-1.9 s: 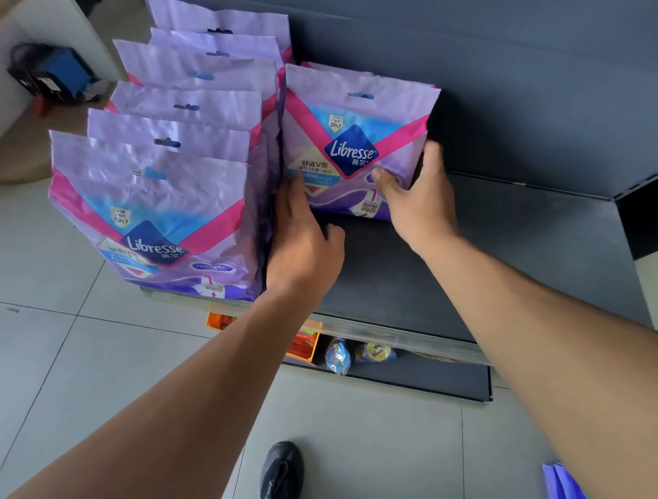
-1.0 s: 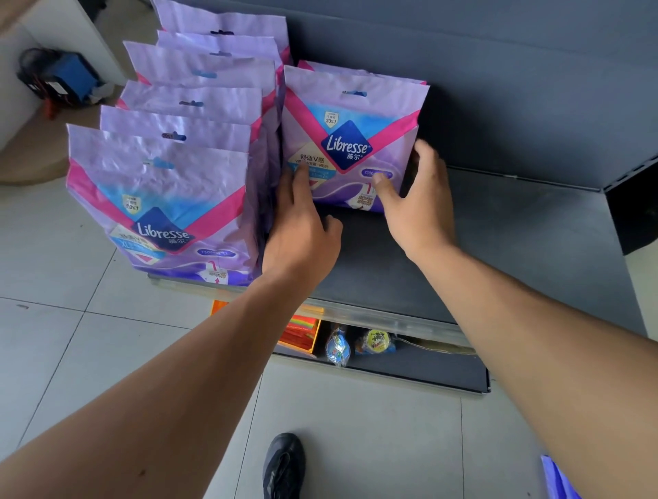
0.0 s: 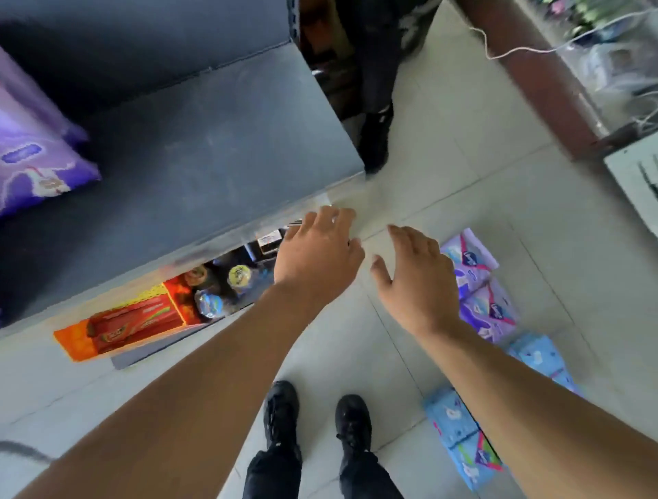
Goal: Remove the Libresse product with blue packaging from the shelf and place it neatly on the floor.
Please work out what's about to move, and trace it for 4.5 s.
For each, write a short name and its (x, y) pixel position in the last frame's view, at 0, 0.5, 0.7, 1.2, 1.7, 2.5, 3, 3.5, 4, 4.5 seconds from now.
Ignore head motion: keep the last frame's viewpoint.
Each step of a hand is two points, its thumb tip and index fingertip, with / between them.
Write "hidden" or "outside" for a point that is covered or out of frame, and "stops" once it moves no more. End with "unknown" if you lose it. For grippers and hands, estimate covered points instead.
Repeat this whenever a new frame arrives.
purple Libresse pack: (468, 259) (468, 259) (468, 259) (467, 262) (492, 225) (238, 202) outside outside outside outside
left hand: (353, 235)/(352, 209) (477, 260)/(470, 246) (471, 257)/(466, 245) (460, 260)/(442, 244) (478, 234)/(454, 215) (238, 232)/(165, 207) (15, 244)/outside (12, 266)/outside (21, 272)/outside (21, 252)/outside
right hand: (377, 258)/(390, 236) (490, 284)/(502, 278) (483, 275)/(494, 272) (472, 268)/(481, 274) (499, 240)/(514, 238) (272, 221)/(300, 198) (58, 214)/(87, 188) outside/(23, 159) (7, 196)/(36, 158) (87, 226)/(87, 188)

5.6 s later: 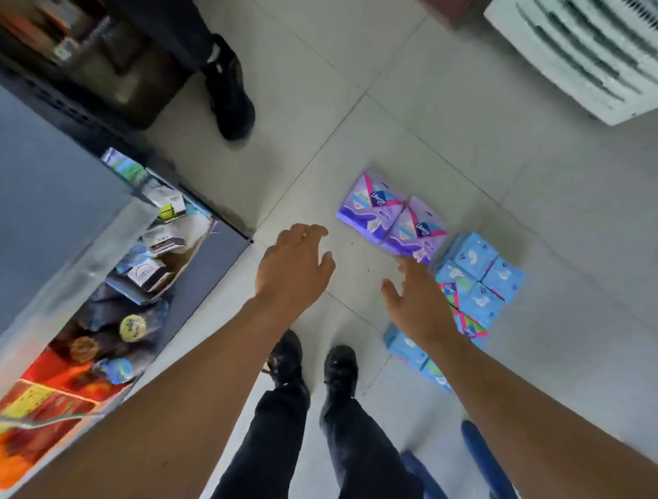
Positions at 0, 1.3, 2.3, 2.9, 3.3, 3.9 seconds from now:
purple Libresse pack: (371, 206) (377, 193) (279, 127) outside outside outside
left hand: (326, 248)/(322, 226) (372, 203)/(367, 199) (261, 156)/(231, 138) outside outside outside
right hand: (385, 281)/(396, 258) (376, 202)/(380, 204) (321, 138)/(344, 112) outside outside outside

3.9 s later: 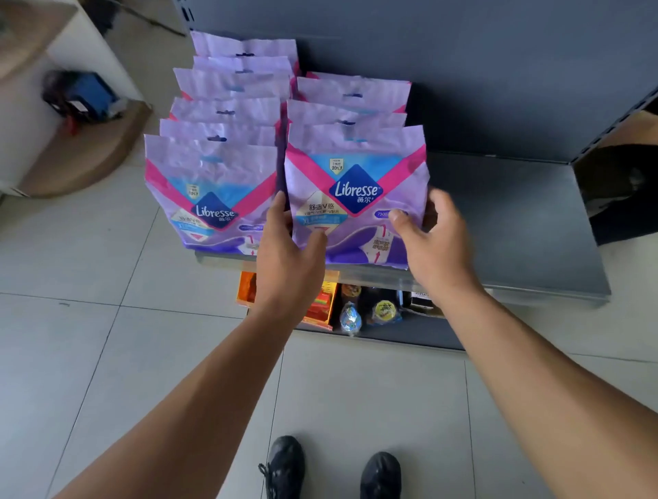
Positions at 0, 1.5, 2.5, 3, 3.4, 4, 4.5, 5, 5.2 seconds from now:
purple Libresse pack: (357, 193) (340, 182) (342, 132) stops
left hand: (317, 225)/(296, 193) (326, 248)/(309, 207) (487, 273)/(485, 250) outside outside outside/(600, 495) outside outside outside
right hand: (395, 208)/(408, 200) (371, 202)/(391, 194) (525, 283)/(526, 264) outside outside outside outside outside outside

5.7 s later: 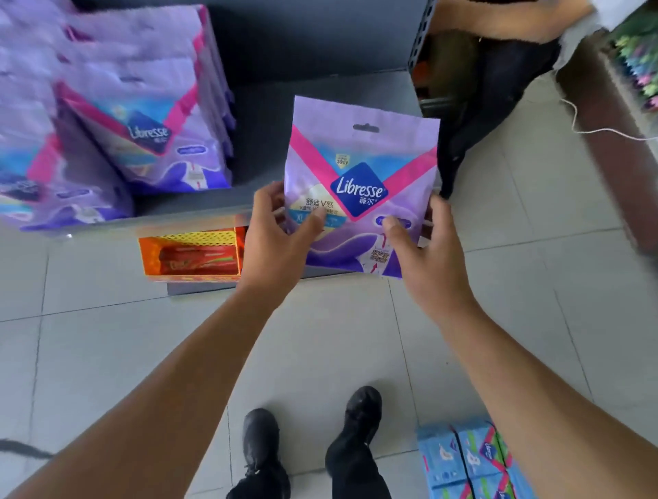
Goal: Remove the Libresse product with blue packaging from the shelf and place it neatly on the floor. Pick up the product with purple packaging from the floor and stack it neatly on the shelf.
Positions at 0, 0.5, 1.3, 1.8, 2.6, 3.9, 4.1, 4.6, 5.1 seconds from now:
purple Libresse pack: (360, 187) (160, 158) (161, 146) (162, 149) (169, 149) hidden hidden hidden hidden
left hand: (323, 207)/(294, 185) (132, 197)/(111, 180) (164, 217)/(117, 169) (160, 231)/(145, 199) (156, 237)/(146, 203) (580, 416)/(580, 378) (644, 475)/(646, 443) (616, 439)/(609, 423) (556, 427)/(544, 412)
right hand: (387, 215)/(407, 196) (193, 179)/(218, 158) (197, 159)/(218, 152) (197, 177)/(218, 176) (206, 202)/(226, 183) (594, 462)/(612, 440) outside (618, 482)/(627, 488) (561, 439)/(563, 447)

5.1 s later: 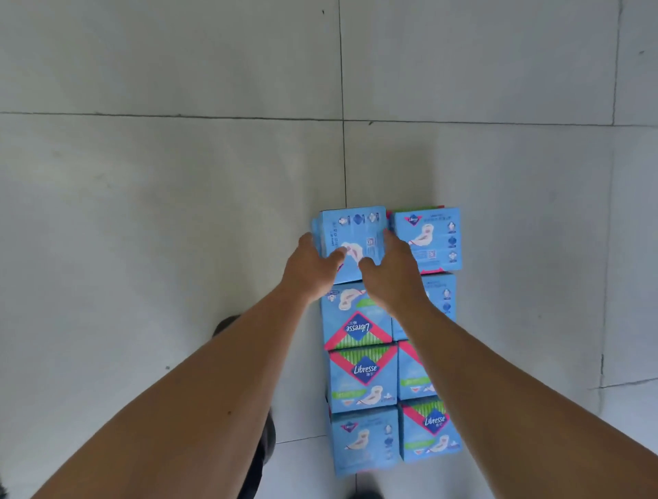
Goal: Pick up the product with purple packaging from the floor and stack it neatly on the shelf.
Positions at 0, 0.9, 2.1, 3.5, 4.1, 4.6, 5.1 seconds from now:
blue Libresse pack: (354, 243) (311, 224) hidden hidden hidden hidden hidden
left hand: (342, 246)/(322, 240) (307, 230)/(283, 212) unknown
right hand: (360, 255)/(377, 235) (335, 221)/(346, 199) unknown

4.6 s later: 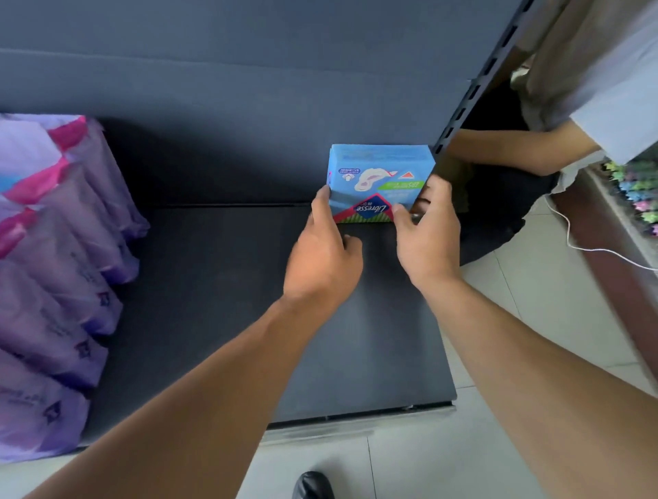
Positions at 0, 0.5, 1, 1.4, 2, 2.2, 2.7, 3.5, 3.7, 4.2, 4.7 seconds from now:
blue Libresse pack: outside outside outside outside outside outside outside outside outside outside (461, 434)
left hand: (341, 240)/(332, 186) (346, 245)/(322, 184) (347, 241)/(322, 186) (358, 277)/(338, 224) outside outside outside outside outside outside (423, 492)/(394, 417)
right hand: (394, 204)/(415, 179) (396, 204)/(412, 186) (395, 207)/(417, 185) (424, 273)/(443, 240) outside outside outside outside outside outside (535, 486)/(539, 432)

